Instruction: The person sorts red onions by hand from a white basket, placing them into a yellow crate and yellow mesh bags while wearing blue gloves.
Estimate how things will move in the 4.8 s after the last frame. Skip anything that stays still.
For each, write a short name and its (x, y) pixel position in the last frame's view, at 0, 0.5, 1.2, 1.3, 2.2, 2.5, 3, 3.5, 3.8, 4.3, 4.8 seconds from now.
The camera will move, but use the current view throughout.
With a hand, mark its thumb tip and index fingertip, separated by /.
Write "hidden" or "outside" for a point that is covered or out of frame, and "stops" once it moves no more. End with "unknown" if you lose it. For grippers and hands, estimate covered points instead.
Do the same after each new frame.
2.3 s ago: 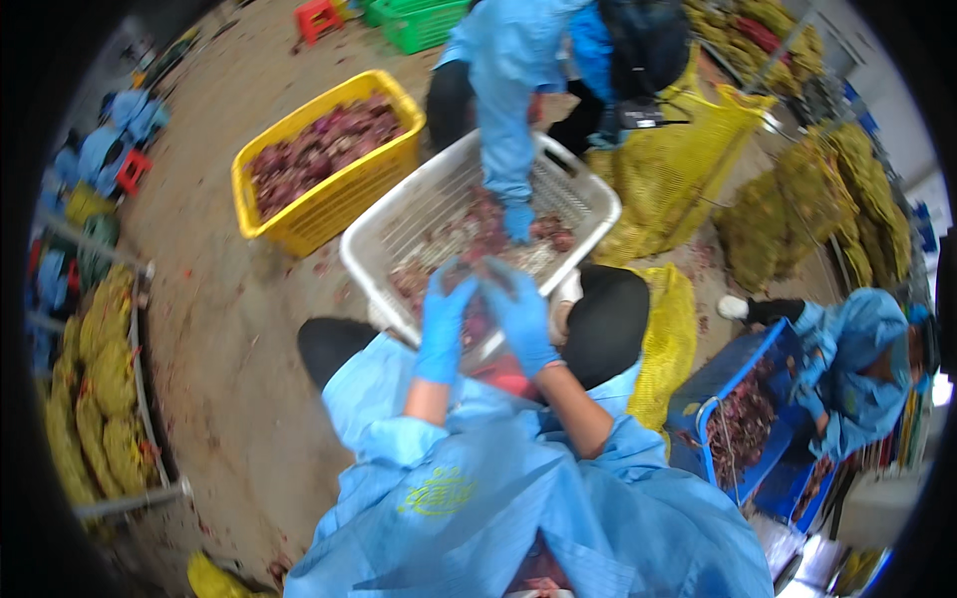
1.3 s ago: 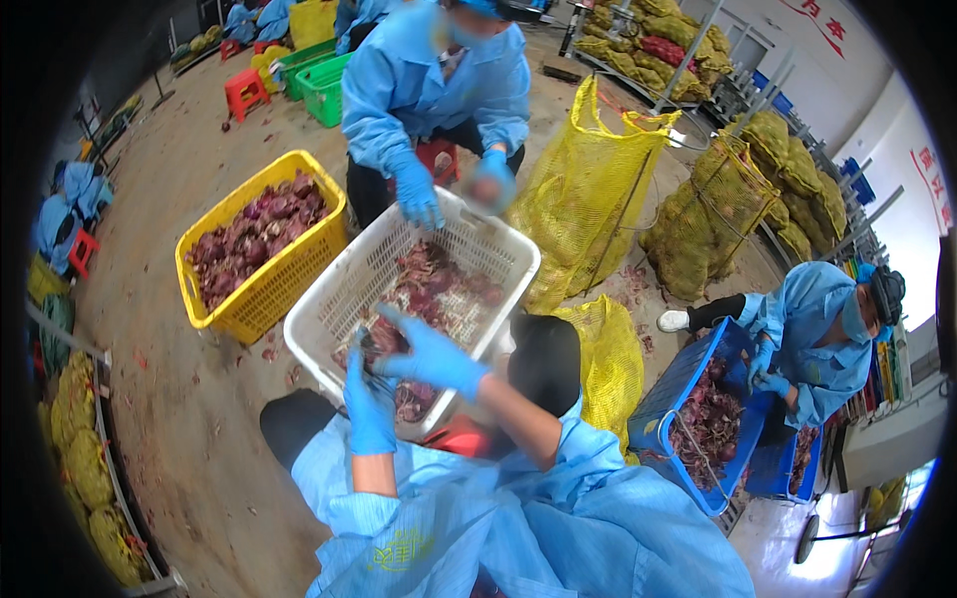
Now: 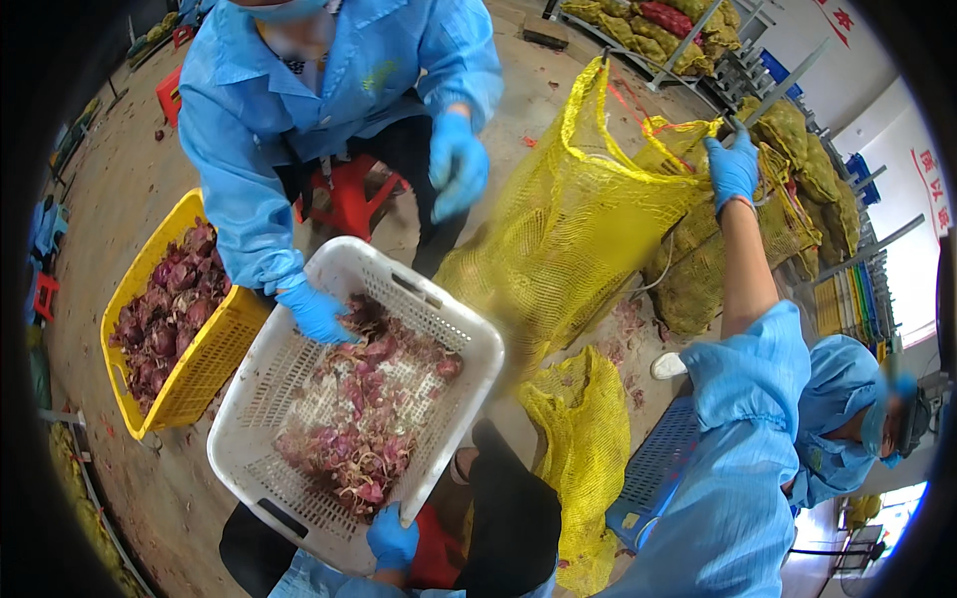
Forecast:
large red onion: hidden hidden hidden hidden (257, 459) (252, 461) (298, 513) (352, 578) (344, 592) outside (356, 588)
red onion: hidden hidden hidden hidden hidden (363, 371) (350, 454) (343, 531) (319, 556) (323, 564) (324, 567)
left hand: (409, 516)/(402, 509) (422, 516)/(407, 501) (315, 507)/(302, 480) (310, 509)/(299, 479) (246, 444)/(264, 430) (235, 447)/(251, 431) (279, 486)/(293, 458) (322, 553)/(350, 537) (303, 570)/(329, 551) (320, 583)/(334, 555) (327, 568)/(347, 551)
right hand: (705, 135)/(731, 120) (521, 398)/(505, 389) (388, 356)/(394, 325) (396, 358)/(396, 319) (352, 344)/(349, 330) (364, 385)/(371, 357) (354, 431)/(335, 434) (345, 517)/(343, 503) (339, 551)/(327, 512) (322, 581)/(311, 530) (325, 589)/(319, 530)

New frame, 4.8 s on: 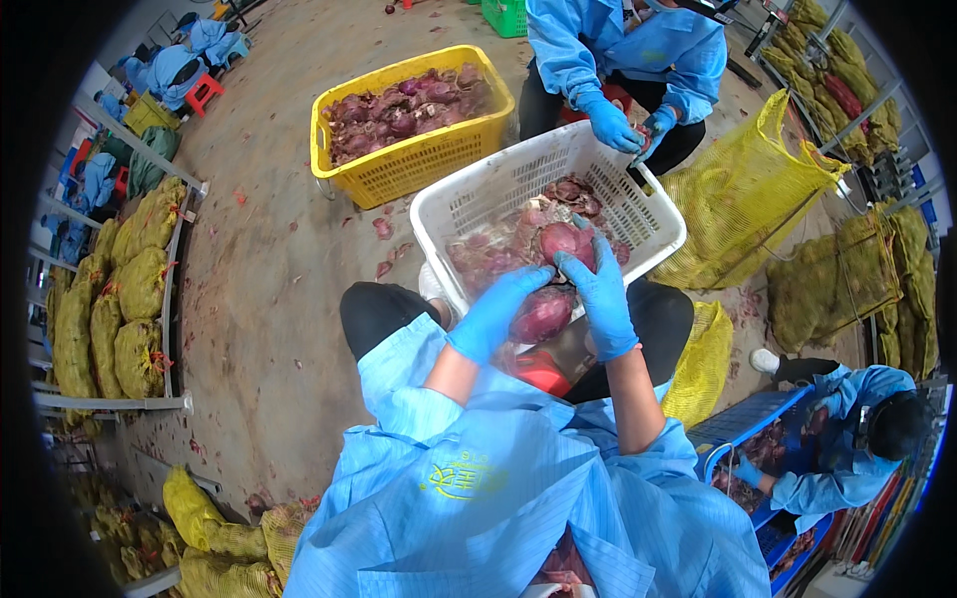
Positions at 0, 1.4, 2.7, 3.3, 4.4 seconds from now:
large red onion: (541, 312) (513, 302) (529, 238) (656, 267) (851, 165)
red onion: (565, 247) (545, 259) (583, 295) (647, 223) (842, 142)
left hand: (544, 269)/(562, 270) (512, 258)/(538, 258) (541, 226)/(528, 206) (575, 210)/(564, 194) (588, 312)/(582, 302)
right hand: (561, 257)/(579, 219) (563, 260)/(566, 234) (603, 264)/(573, 241) (689, 254)/(660, 232) (862, 154)/(858, 154)

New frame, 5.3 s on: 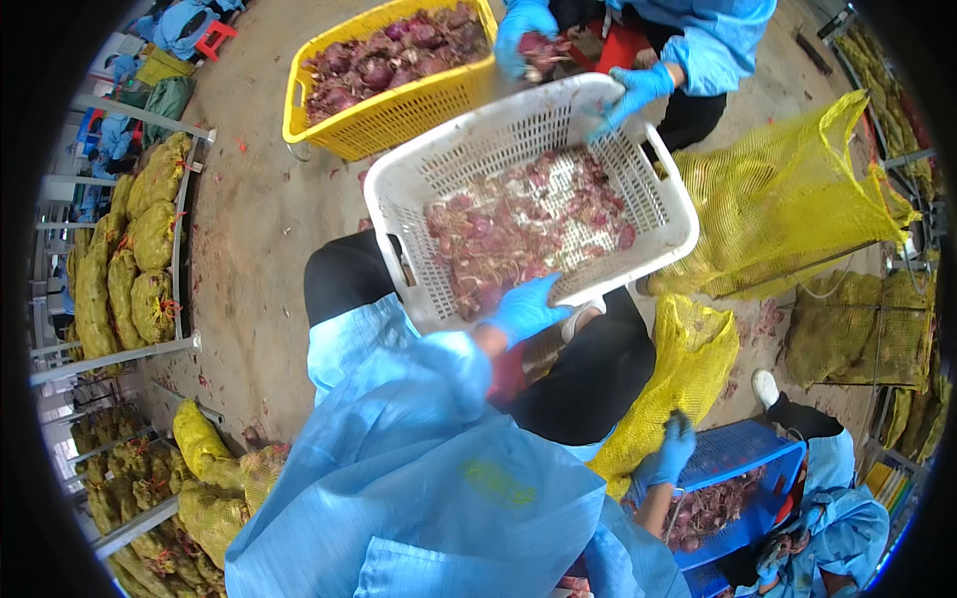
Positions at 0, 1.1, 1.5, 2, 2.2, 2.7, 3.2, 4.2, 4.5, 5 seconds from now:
white plastic basket: (528, 209) (486, 190) (387, 111) (218, 31) outside outside outside outside outside (248, 22)
left hand: (565, 305)/(557, 273) (359, 263)/(372, 270) (326, 242)/(356, 244) (162, 93)/(182, 81) (161, 30)/(180, 20) unknown
right hand: (675, 419)/(677, 409) (338, 242)/(344, 252) (206, 173)/(217, 183) unknown

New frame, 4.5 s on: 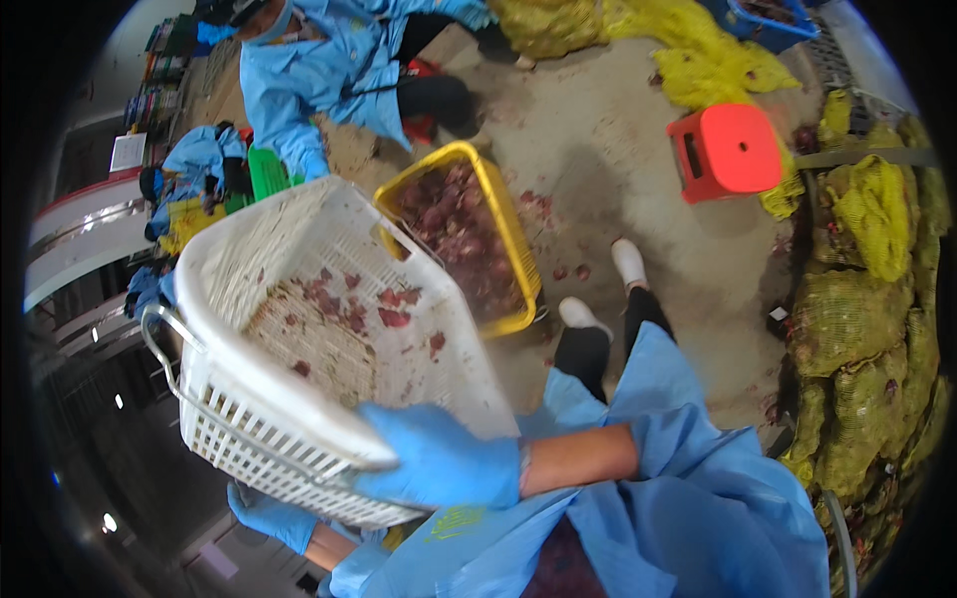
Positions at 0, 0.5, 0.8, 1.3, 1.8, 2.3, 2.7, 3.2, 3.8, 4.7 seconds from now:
white plastic basket: (336, 351) (466, 277) (558, 234) (599, 143) (614, 150) (629, 129) stops
yellow plastic crate: (467, 236) (467, 236) (467, 236) (467, 236) (467, 236) (467, 236) (467, 236) (466, 244) (460, 247) (358, 268)
left hand: (234, 484)/(235, 451) (332, 382)/(342, 355) (467, 322)/(478, 299) (593, 271)/(600, 272) (563, 397)/(570, 396) (562, 486)/(570, 487) (551, 526)/(557, 524) (530, 527)/(542, 526) (428, 484)/(437, 483) (357, 471)/(362, 471)
right hand: (353, 477)/(363, 431) (398, 431)/(410, 368) (554, 267)/(553, 224) (614, 181)/(601, 160) (629, 251)/(627, 236) (616, 301)/(617, 287) (520, 339)/(511, 314) (507, 328)/(516, 317) (492, 346)/(506, 337) (388, 376)/(408, 367)

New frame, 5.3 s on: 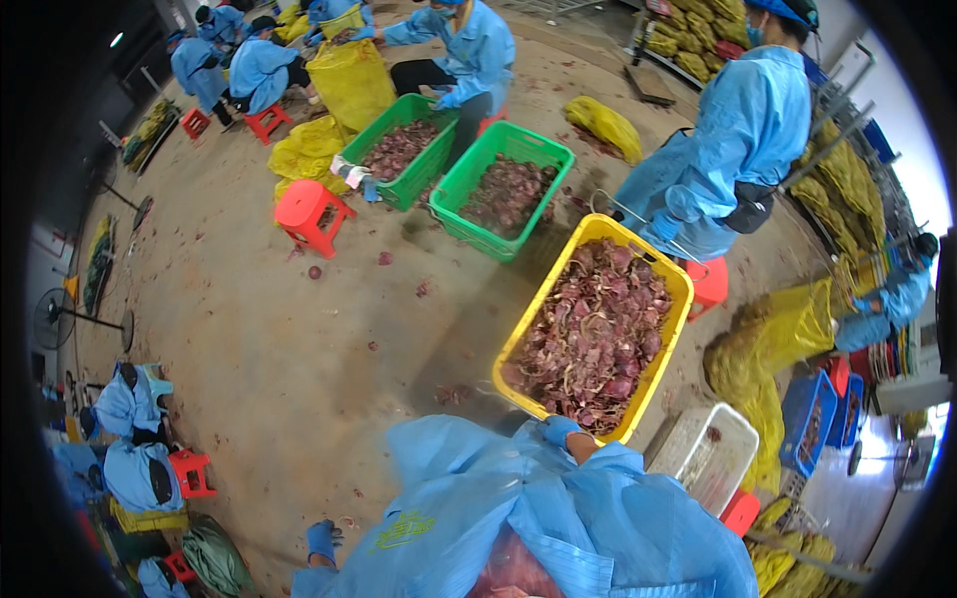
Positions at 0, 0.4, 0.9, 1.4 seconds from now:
yellow plastic crate: (594, 332) (620, 248) (637, 179) (661, 143)
left hand: (328, 519)/(332, 523) (355, 432)/(361, 438) (401, 269)/(404, 276) (497, 232)/(498, 239)
right hand: (534, 427)/(542, 430) (578, 348)/(582, 350) (604, 244)/(605, 252) (640, 197)/(642, 204)

